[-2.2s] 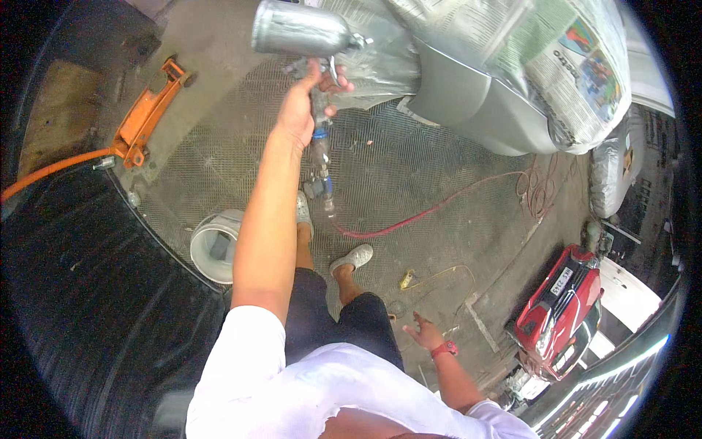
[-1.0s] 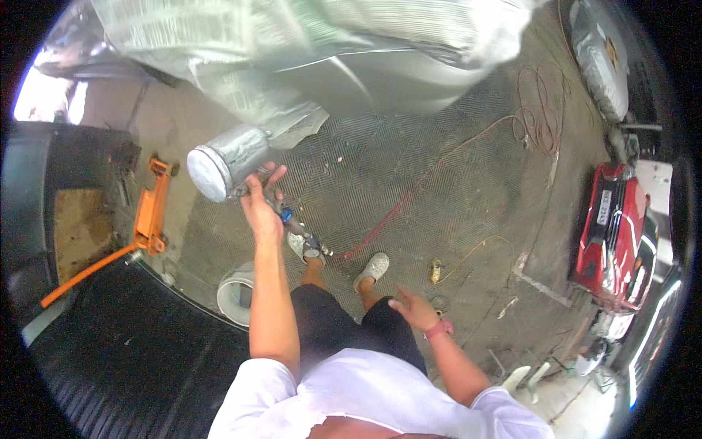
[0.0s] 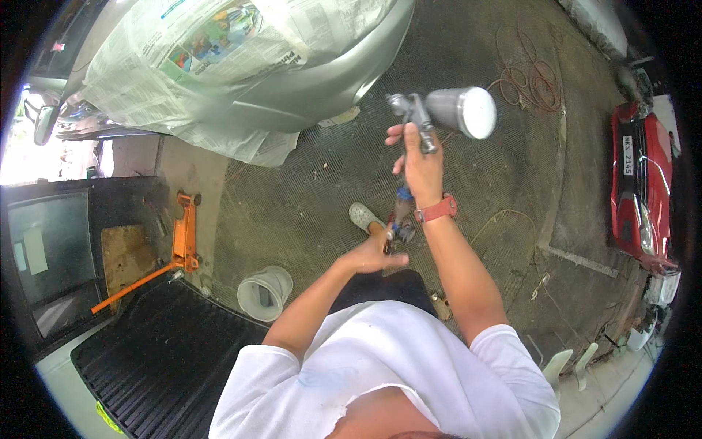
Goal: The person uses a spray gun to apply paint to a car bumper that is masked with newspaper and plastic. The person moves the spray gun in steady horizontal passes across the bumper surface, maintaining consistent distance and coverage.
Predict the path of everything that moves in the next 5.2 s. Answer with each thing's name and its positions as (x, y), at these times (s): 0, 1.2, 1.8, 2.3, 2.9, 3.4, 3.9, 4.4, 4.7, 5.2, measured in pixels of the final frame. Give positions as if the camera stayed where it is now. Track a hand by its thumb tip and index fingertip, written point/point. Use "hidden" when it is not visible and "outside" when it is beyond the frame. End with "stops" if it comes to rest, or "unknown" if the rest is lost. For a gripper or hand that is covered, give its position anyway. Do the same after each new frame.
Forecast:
silver spray gun with paint cup: (426, 116) outside (448, 31) (423, 68) outside (448, 40) (426, 63) outside outside (423, 82)
red air hose: (496, 83) (477, 140) (486, 195) (483, 206) (495, 130) (487, 179) (487, 183) (495, 123) (482, 121) (467, 206)
left hand: (408, 257)/(401, 232) (459, 168)/(446, 164) (470, 211)/(461, 214) (479, 226)/(472, 233) (493, 171)/(487, 176) (481, 215)/(476, 221) (485, 218)/(480, 221) (494, 163)/(486, 163) (486, 159)/(480, 163) (475, 236)/(474, 241)
right hand: (407, 130)/(399, 124) outside (455, 35)/(438, 49) (430, 77)/(428, 100) outside (455, 46)/(443, 57) (435, 72)/(423, 82) outside/(461, 0) outside (429, 92)/(414, 82)

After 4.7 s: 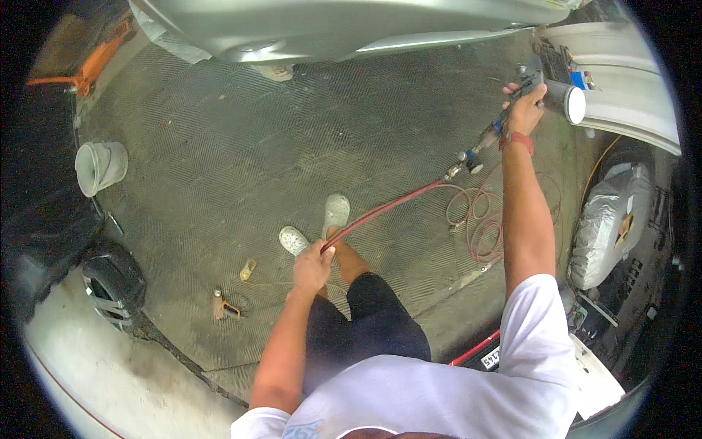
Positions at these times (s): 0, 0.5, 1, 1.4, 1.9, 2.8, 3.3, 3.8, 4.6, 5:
silver spray gun with paint cup: (535, 88) (322, 105) (261, 126) (353, 117) (298, 109) (313, 102) (328, 112) (293, 110) (425, 126) (393, 118)
red air hose: (377, 211) (288, 260) (276, 230) (273, 203) (276, 254) (291, 256) (289, 236) (273, 221) (296, 236) (270, 273)
left hand: (333, 250)/(326, 245) (267, 293)/(266, 294) (278, 258)/(268, 252) (269, 243)/(255, 234) (257, 287)/(255, 289) (270, 286)/(265, 287) (281, 274)/(272, 268) (274, 258)/(259, 250) (264, 271)/(261, 272) (217, 292)/(212, 289)
right hand: (543, 84)/(519, 80) (309, 125)/(314, 94) (243, 153)/(254, 111) (339, 132)/(350, 96) (296, 122)/(280, 119) (301, 117)/(297, 114) (315, 121)/(325, 101) (278, 118)/(289, 99) (418, 125)/(406, 118) (382, 128)/(360, 118)

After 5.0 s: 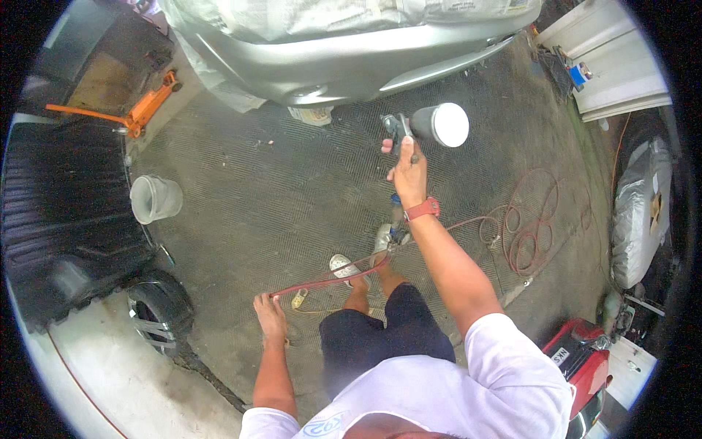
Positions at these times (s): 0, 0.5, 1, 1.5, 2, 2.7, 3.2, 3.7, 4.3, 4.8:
silver spray gun with paint cup: (410, 130) (429, 49) (561, 32) (571, 21) (556, 41) (452, 88) (541, 64) (552, 48) (494, 85) (427, 93)
red air hose: (325, 282) (376, 275) (507, 200) (545, 142) (522, 189) (450, 261) (508, 174) (492, 116) (438, 153) (431, 165)
left hand: (275, 299)/(270, 297) (324, 292)/(318, 288) (472, 229)/(459, 230) (526, 181)/(515, 178) (494, 218)/(483, 221) (449, 306)/(442, 310) (485, 205)/(478, 206) (477, 145)/(472, 143) (416, 167)/(411, 177) (415, 168)/(409, 178)
right hand: (403, 136)/(388, 134) (435, 45)/(410, 65) (567, 29)/(553, 38) (573, 16)/(563, 23) (560, 42)/(548, 46) (464, 100)/(442, 96) (546, 70)/(532, 70) (555, 45)/(543, 43) (498, 96)/(484, 76) (427, 105)/(418, 91)

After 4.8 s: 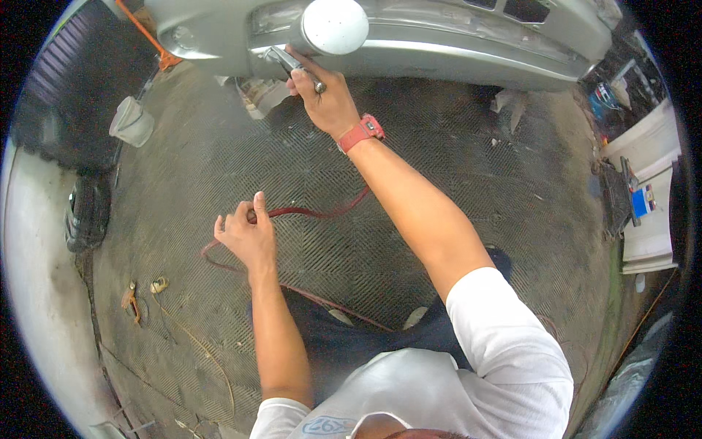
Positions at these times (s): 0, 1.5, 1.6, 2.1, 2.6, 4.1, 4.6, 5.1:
silver spray gun with paint cup: (307, 57) (590, 84) (575, 82) (384, 34) (296, 72) (560, 124) (393, 117) (296, 116)
red air hose: (309, 212) (469, 233) (449, 236) (371, 218) (339, 221) (438, 228) (341, 235) (317, 237)
left hand: (261, 194)/(255, 210) (384, 229)/(379, 216) (367, 220)/(362, 213) (314, 195)/(311, 191) (297, 200)/(295, 195) (380, 243)/(373, 224) (305, 193)/(290, 192) (296, 202)/(280, 198)
right hand: (296, 76)/(293, 52) (589, 72)/(575, 87) (578, 68)/(560, 82) (377, 30)/(376, 47) (290, 67)/(287, 90) (564, 125)/(544, 125) (381, 133)/(386, 106) (292, 132)/(294, 112)

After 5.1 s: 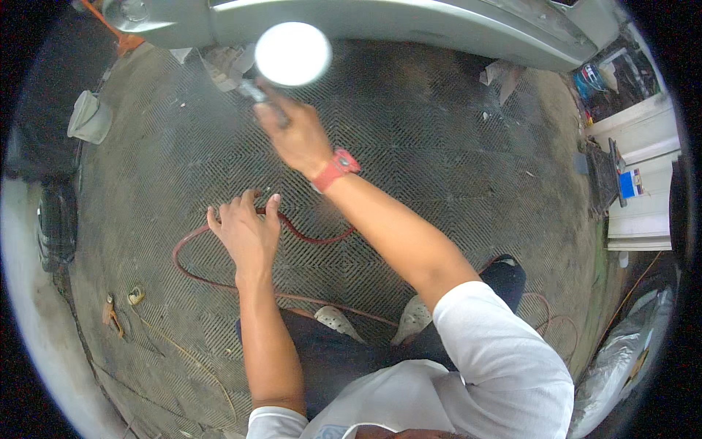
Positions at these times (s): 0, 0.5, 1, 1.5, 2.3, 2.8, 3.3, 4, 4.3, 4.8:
silver spray gun with paint cup: (272, 88) (530, 117) (579, 116) (532, 110) (251, 97) (410, 93) (527, 112) (581, 112) (453, 100) outside
red air hose: (305, 237) (403, 215) (443, 200) (403, 191) (261, 210) (319, 191) (385, 183) (390, 186) (279, 242) (228, 352)
left hand: (276, 197)/(255, 192) (356, 235)/(344, 211) (384, 279)/(381, 238) (361, 255)/(344, 227) (272, 225)/(252, 215) (309, 221)/(288, 204) (329, 245)/(314, 218) (317, 204)/(303, 195) (194, 255)/(187, 259) (212, 427)/(230, 434)
right hand: (267, 109)/(269, 82) (529, 129)/(503, 123) (588, 116)/(568, 107) (537, 116)/(521, 99) (238, 117)/(245, 92) (401, 105)/(397, 87) (530, 117)/(510, 105) (586, 108)/(565, 105) (451, 108)/(427, 119) outside/(253, 22)

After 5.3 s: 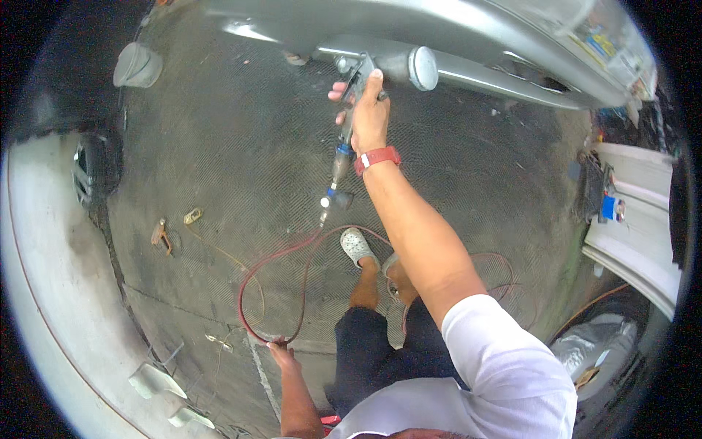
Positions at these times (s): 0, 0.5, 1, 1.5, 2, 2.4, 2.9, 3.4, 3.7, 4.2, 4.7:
silver spray gun with paint cup: (371, 70) (532, 143) (625, 173) (635, 158) (657, 126) (652, 117) (630, 143) (640, 128) (630, 131) (606, 134) (609, 126)
red air hose: (248, 274) (302, 248) (440, 238) (482, 224) (565, 209) (582, 201) (552, 260) (580, 230) (575, 216) (568, 200) (549, 164)
left hand: (265, 341)/(275, 337) (284, 315)/(287, 316) (394, 300)/(373, 302) (451, 248)/(427, 258) (543, 219)/(527, 222) (571, 232)/(559, 242) (562, 299)/(554, 308) (577, 274)/(568, 280) (576, 264)/(570, 269) (562, 222)/(558, 226) (535, 160)/(531, 159)
right hand: (385, 70)/(353, 79) (531, 151)/(509, 141) (626, 175)/(614, 165) (640, 167)/(626, 152) (660, 127)/(648, 123) (654, 119)/(644, 117) (632, 155)/(626, 138) (641, 134)/(631, 136) (632, 136)/(622, 134) (610, 145)/(601, 133) (612, 132)/(601, 124)

